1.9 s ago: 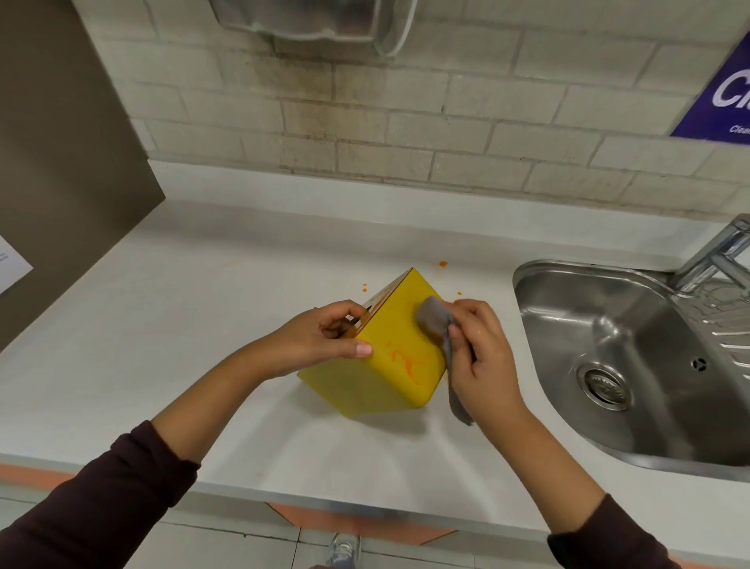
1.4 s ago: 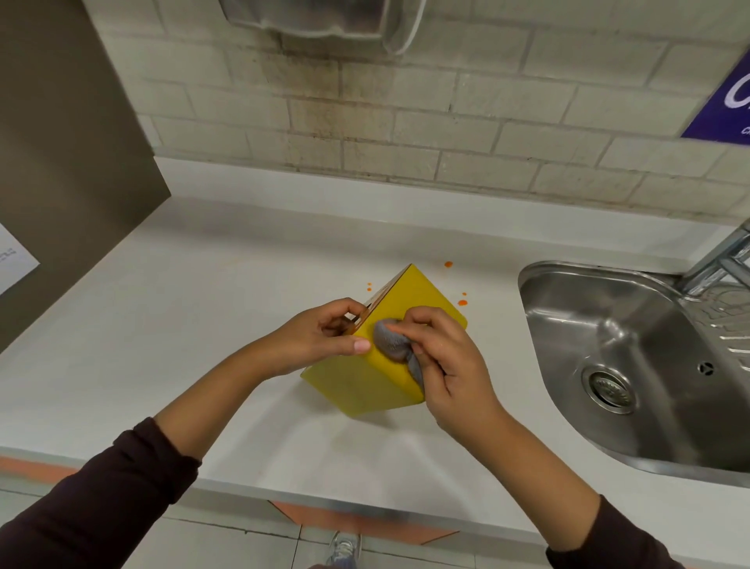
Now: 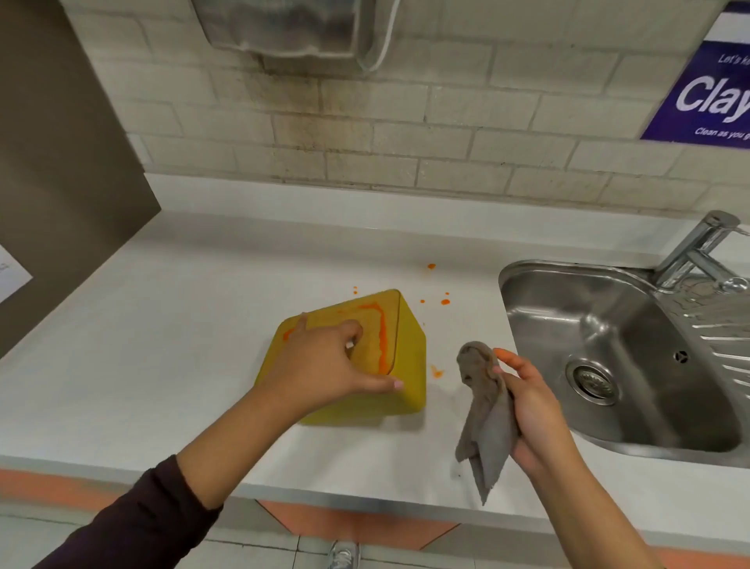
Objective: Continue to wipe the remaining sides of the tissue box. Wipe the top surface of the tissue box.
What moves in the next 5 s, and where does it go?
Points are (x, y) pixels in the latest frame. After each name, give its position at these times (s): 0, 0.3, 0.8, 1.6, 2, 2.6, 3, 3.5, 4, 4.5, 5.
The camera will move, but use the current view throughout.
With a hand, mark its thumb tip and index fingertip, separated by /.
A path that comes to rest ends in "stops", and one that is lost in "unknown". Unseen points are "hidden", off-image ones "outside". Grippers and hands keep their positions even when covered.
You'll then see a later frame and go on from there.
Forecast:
yellow tissue box with wooden lid: (348, 358) (331, 371) (320, 369) (306, 347) (305, 350) (311, 352) (306, 352) (310, 352) (316, 356) stops
grey cleaning cloth: (485, 417) (462, 424) (423, 396) (394, 359) (375, 332) (391, 339) (362, 339) (350, 361) (385, 294) (370, 294) (355, 249)
left hand: (403, 384)/(364, 352) (414, 408)/(363, 378) (287, 422)/(271, 309) (264, 417)/(277, 298) (266, 417)/(275, 301) (266, 420)/(276, 303) (267, 418)/(273, 303) (268, 417)/(273, 303) (291, 324)/(300, 266) (346, 287)/(351, 279) (333, 201)/(383, 213)
right hand: (491, 367)/(488, 351) (473, 376)/(451, 365) (432, 358)/(443, 342) (397, 352)/(396, 348) (374, 323)/(377, 318) (393, 330)/(398, 321) (367, 329)/(363, 323) (340, 334)/(330, 341) (421, 257)/(398, 262) (405, 240)/(389, 251) (343, 240)/(371, 217)

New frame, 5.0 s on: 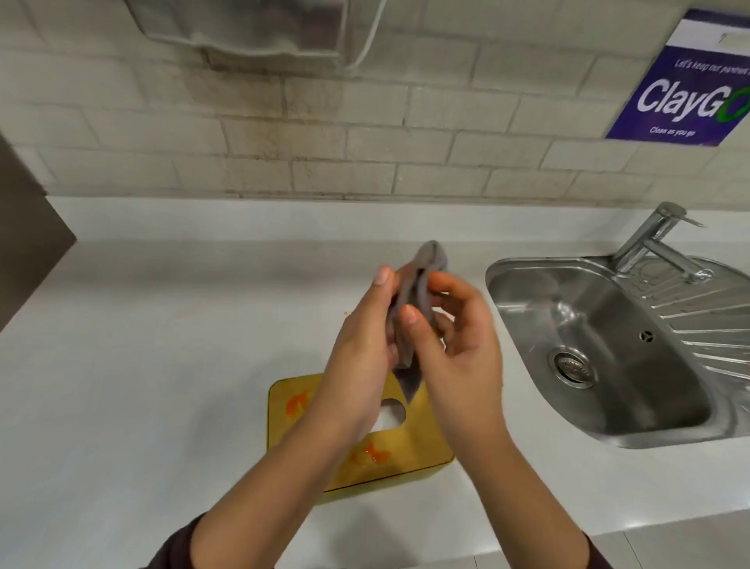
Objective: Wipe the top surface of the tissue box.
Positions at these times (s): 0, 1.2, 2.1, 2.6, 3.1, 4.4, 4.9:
yellow tissue box with wooden lid: (360, 432) (349, 428) (351, 424) (350, 428) (350, 425) (343, 428) (352, 424)
grey cleaning cloth: (414, 317) (414, 429) (352, 450) (415, 442) (338, 451) (384, 375) (294, 397)
left hand: (393, 269)/(434, 266) (309, 518)/(281, 360) (292, 521)/(272, 366) (295, 515)/(269, 367) (293, 515)/(266, 368) (306, 511)/(263, 368) (306, 501)/(254, 370)
right hand: (398, 308)/(421, 271) (430, 442)/(412, 400) (293, 467)/(282, 429) (385, 463)/(352, 454) (311, 492)/(270, 479) (395, 369)/(383, 353) (306, 399)/(294, 368)

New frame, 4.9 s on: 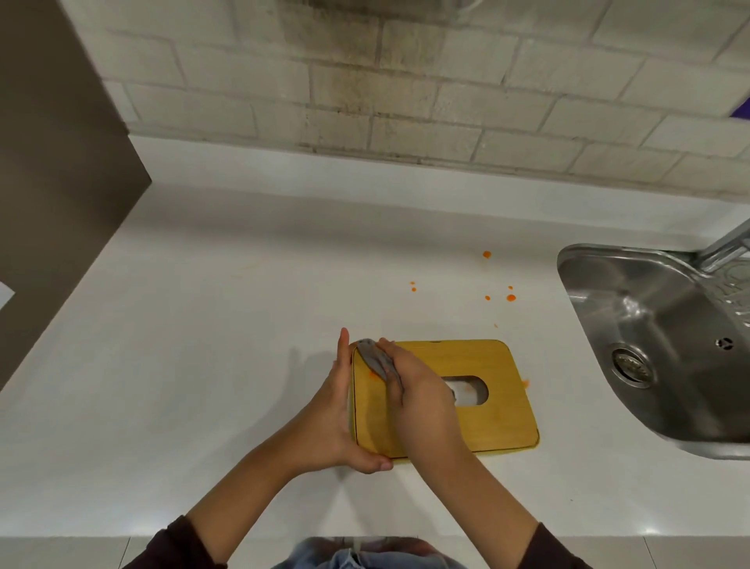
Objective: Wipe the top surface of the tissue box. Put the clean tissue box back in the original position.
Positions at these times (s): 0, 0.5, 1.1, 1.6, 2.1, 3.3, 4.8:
yellow tissue box with wooden lid: (442, 397) (440, 398) (443, 400) (442, 400) (439, 397) (471, 415) (434, 394)
grey cleaning cloth: (379, 361) (368, 397) (423, 384) (392, 418) (363, 416) (598, 404) (647, 455)
left hand: (397, 463)/(343, 330) (396, 462)/(335, 331) (392, 476)/(339, 327) (390, 469)/(338, 327) (392, 460)/(343, 325) (532, 359)/(537, 340) (373, 392)/(358, 362)
right hand: (391, 365)/(379, 333) (391, 400)/(361, 379) (450, 362)/(431, 338) (431, 407)/(395, 378) (380, 434)/(360, 394) (628, 401)/(613, 378) (502, 380)/(505, 369)

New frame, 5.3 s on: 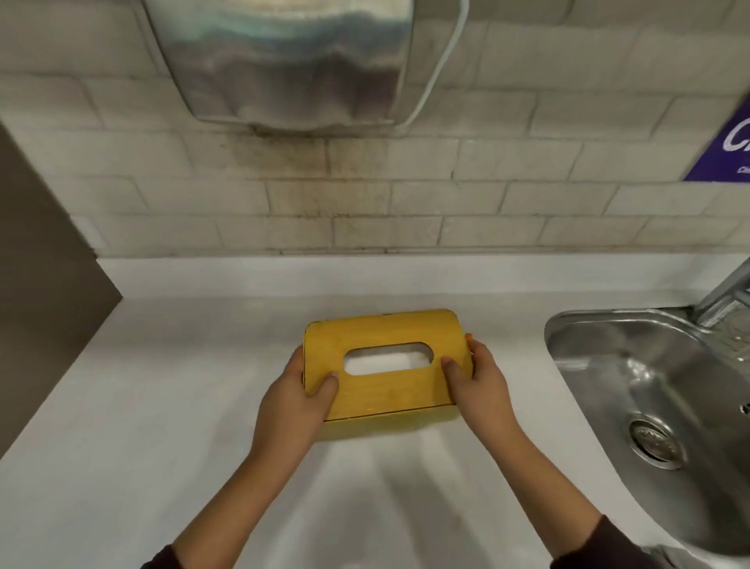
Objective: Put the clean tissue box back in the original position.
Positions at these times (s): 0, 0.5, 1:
yellow tissue box with wooden lid: (388, 370) (394, 294) (400, 298)
left hand: (332, 369)/(322, 342) (353, 284)/(333, 274) (365, 288)/(341, 276)
right hand: (449, 352)/(459, 331) (439, 282)/(443, 275) (441, 290)/(450, 286)

